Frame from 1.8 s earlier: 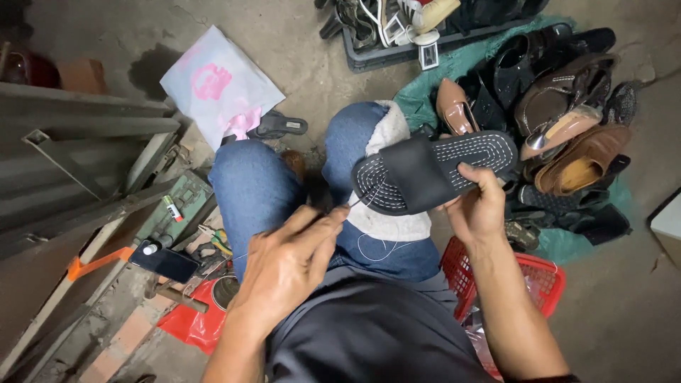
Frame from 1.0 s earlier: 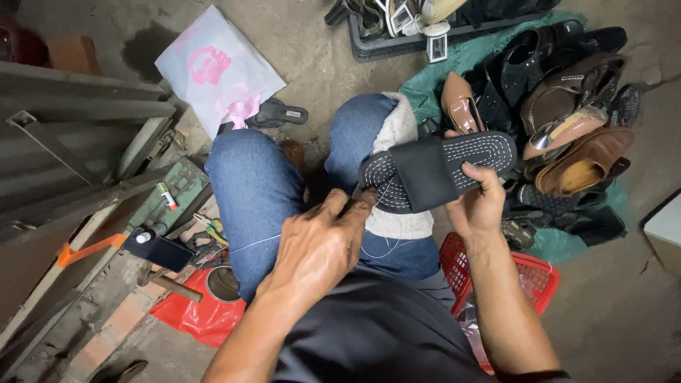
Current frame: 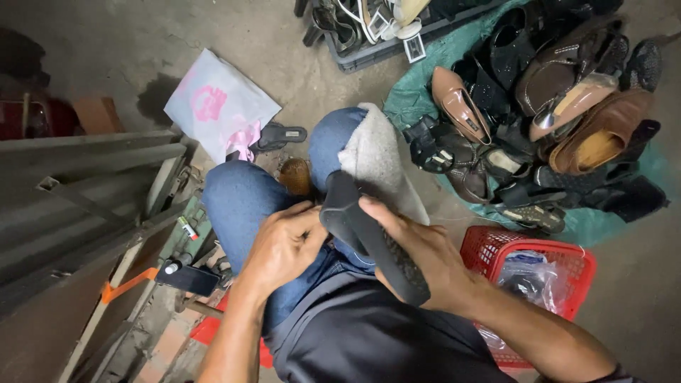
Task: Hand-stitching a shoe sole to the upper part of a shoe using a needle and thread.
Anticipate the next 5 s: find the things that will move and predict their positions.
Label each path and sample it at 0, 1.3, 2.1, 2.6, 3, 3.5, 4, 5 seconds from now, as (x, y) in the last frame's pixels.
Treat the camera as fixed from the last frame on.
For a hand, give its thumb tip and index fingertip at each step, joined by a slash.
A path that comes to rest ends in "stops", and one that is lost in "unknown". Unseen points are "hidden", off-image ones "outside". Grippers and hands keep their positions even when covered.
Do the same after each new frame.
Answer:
black slide sandal with white stitching: (372, 236) (318, 270) (309, 254) (313, 238) (322, 239) (322, 239) (322, 232) (348, 268)
stitching awl needle: hidden (307, 241) (267, 233) (245, 228) (242, 238) (252, 208) (259, 218) (192, 291)
white thread: hidden (309, 244) (266, 263) (270, 219) (276, 224) (265, 201) (276, 214) (257, 259)
left hand: (323, 219)/(324, 239) (266, 243)/(279, 241) (264, 226)/(277, 229) (271, 238)/(230, 245) (257, 236)/(235, 240) (260, 224)/(258, 205) (258, 227)/(258, 234) (190, 299)/(200, 309)
right hand: (376, 253)/(365, 194) (323, 249)/(315, 249) (311, 223)/(298, 208) (344, 222)/(286, 199) (361, 245)/(341, 209) (334, 263)/(334, 229) (327, 250)/(321, 187) (348, 269)/(336, 206)

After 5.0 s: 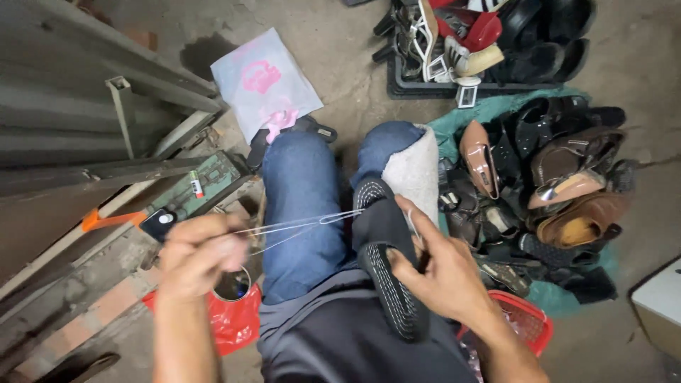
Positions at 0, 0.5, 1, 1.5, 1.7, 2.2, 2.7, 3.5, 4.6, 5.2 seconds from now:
black slide sandal with white stitching: (389, 255) (363, 238) (383, 240) (388, 240) (365, 232) (364, 234) (364, 234) (392, 218) (446, 215) (447, 217)
stitching awl needle: (236, 233) (108, 308) (20, 359) (336, 238) hidden hidden hidden hidden (358, 209) (346, 203)
white thread: (303, 223) (277, 247) (270, 258) (344, 210) (334, 200) (333, 198) (340, 205) (302, 200) (357, 193) (361, 194)
left hand: (234, 240)/(236, 254) (97, 320)/(98, 349) (36, 345)/(55, 370) (338, 233)/(335, 205) (315, 217)/(330, 207) (311, 207)/(324, 192) (316, 213)/(333, 196) (281, 250)/(289, 232) (348, 220)/(357, 210) (335, 216)/(342, 205)
right hand: (392, 256)/(396, 196) (366, 240)/(371, 188) (392, 239)/(392, 187) (394, 232)/(399, 184) (371, 239)/(383, 194) (495, 213)/(498, 237) (466, 246)/(478, 265) (389, 270)/(427, 209) (442, 265)/(489, 192) (437, 242)/(473, 198)

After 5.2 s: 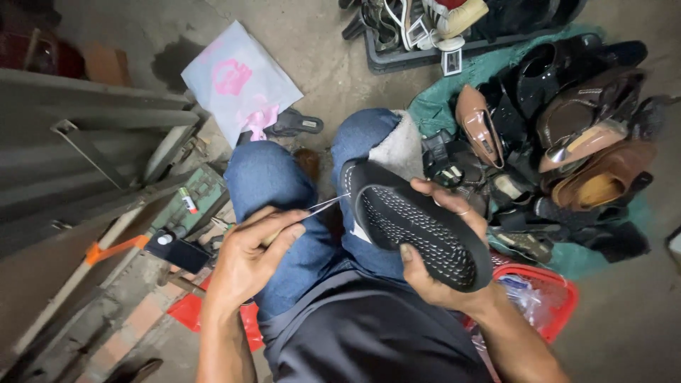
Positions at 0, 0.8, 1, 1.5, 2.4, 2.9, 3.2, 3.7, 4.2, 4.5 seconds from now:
black slide sandal with white stitching: (413, 223) (438, 215) (440, 211) (421, 218) (344, 266) (357, 266) (350, 249) (338, 239) (343, 229) (339, 229)
stitching awl needle: (313, 214) (336, 201) (335, 202) (337, 201) hidden hidden hidden hidden (284, 219) (238, 218)
white thread: (328, 202) (442, 189) (445, 185) (443, 201) (378, 241) hidden hidden hidden (301, 212) (288, 207)
left hand: (302, 230)/(309, 216) (326, 210)/(333, 200) (325, 209)/(332, 199) (325, 213)/(335, 199) (313, 229)/(324, 229) (320, 226)/(308, 243) (303, 217)/(307, 228) (305, 207)/(302, 216) (303, 224)/(263, 225) (264, 222)/(223, 231)
right hand: (408, 249)/(441, 198) (432, 229)/(448, 181) (434, 227)/(447, 177) (425, 242)/(422, 186) (380, 301)/(342, 270) (382, 225)/(380, 211) (392, 247)/(379, 257) (351, 220)/(336, 203) (365, 217)/(350, 203) (365, 225)/(349, 214)

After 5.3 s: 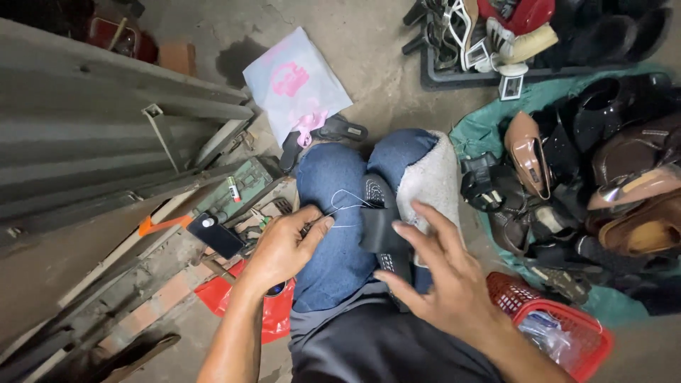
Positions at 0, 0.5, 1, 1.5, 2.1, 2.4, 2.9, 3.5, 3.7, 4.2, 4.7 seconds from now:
black slide sandal with white stitching: (386, 232) (397, 234) (466, 255) (477, 268) (470, 245) (424, 240) (425, 223) (405, 228) (352, 244) stops
stitching awl needle: (317, 220) (362, 224) (377, 220) (306, 252) (224, 290) (156, 323) hidden hidden hidden (302, 245) (303, 241)
white thread: (346, 202) (356, 194) (389, 214) (313, 229) (310, 232) (284, 254) (302, 242) (342, 219) (337, 230) (480, 202) (326, 221)
left hand: (330, 222)/(312, 237) (353, 223)/(359, 216) (378, 222)/(367, 226) (399, 227)/(403, 218) (213, 288)/(205, 309) (157, 318)/(158, 336) (160, 289)/(166, 308) (274, 262)/(272, 251) (343, 230)/(332, 212) (319, 230)/(332, 224) (320, 225)/(332, 216)
right hand: (381, 281)/(399, 228) (415, 288)/(426, 233) (523, 275)/(518, 245) (514, 287)/(510, 254) (502, 262)/(499, 232) (472, 243)/(464, 221) (469, 230)/(460, 219) (425, 250)/(435, 216) (425, 288)/(439, 213) (587, 211)/(588, 205) (399, 205)/(399, 204)

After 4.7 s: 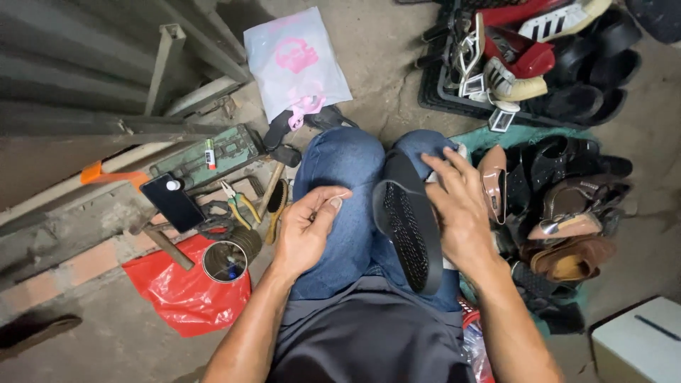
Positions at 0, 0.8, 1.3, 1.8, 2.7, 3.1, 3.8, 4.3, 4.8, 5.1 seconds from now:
black slide sandal with white stitching: (409, 220) (424, 225) (430, 221) (426, 237) (459, 231) (471, 216) (450, 224) (472, 233) stops
stitching awl needle: (313, 216) hidden hidden hidden (395, 203) (368, 203) (375, 223) (406, 222) hidden hidden
white thread: (336, 200) (371, 191) (395, 170) (424, 144) (350, 204) stops
off-white towel: (447, 191) (447, 191) (447, 191) (505, 200) (456, 170) stops
left hand: (335, 202)/(350, 194) (338, 200)/(351, 194) (394, 215)/(389, 168) (377, 177)/(392, 142) (396, 200)/(391, 174) (359, 222)/(370, 203) (357, 251)/(365, 222) (409, 233)/(388, 232) (405, 227)/(405, 210) (408, 228)/(408, 211)
right hand: (425, 195)/(423, 194) (510, 188)/(511, 216) (415, 254)/(428, 233) (505, 178)/(516, 168) (445, 303)/(446, 222) (462, 244)/(458, 235) (422, 240)/(427, 225) (458, 246)/(449, 237) (466, 241)/(459, 234) (463, 245)/(461, 234)

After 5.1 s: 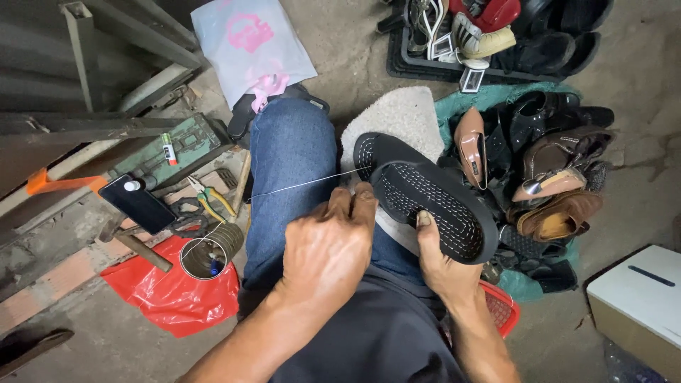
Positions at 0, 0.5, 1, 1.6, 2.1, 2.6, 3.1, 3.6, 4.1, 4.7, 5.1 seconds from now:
black slide sandal with white stitching: (425, 197) (428, 196) (371, 212) (366, 214) (355, 215) (354, 215) (350, 214) (352, 215) (309, 218) (315, 216) (320, 214)
stitching awl needle: hidden hidden (322, 190) (281, 182) (280, 187) hidden hidden hidden (336, 179) (340, 174) (347, 176)
white thread: (303, 184) (303, 184) hidden hidden hidden hidden hidden hidden hidden (345, 170) (357, 183)
left hand: (362, 202)/(360, 184) (371, 206)/(368, 190) (324, 199)/(325, 189) (297, 185)/(299, 174) (296, 187)/(291, 181) (286, 191)/(282, 190) (307, 188)/(287, 182) (316, 180)/(306, 168) (296, 187)/(285, 177) (304, 188)/(289, 182) (306, 188)/(294, 185)
right hand: (424, 214)/(422, 202) (427, 202)/(425, 212) (372, 246)/(397, 196) (378, 234)/(376, 193) (371, 234)/(365, 193) (368, 234)/(364, 194) (365, 235)/(358, 194) (365, 234)/(363, 193) (450, 163)/(476, 139) (356, 171)/(359, 174) (373, 203)/(360, 197)

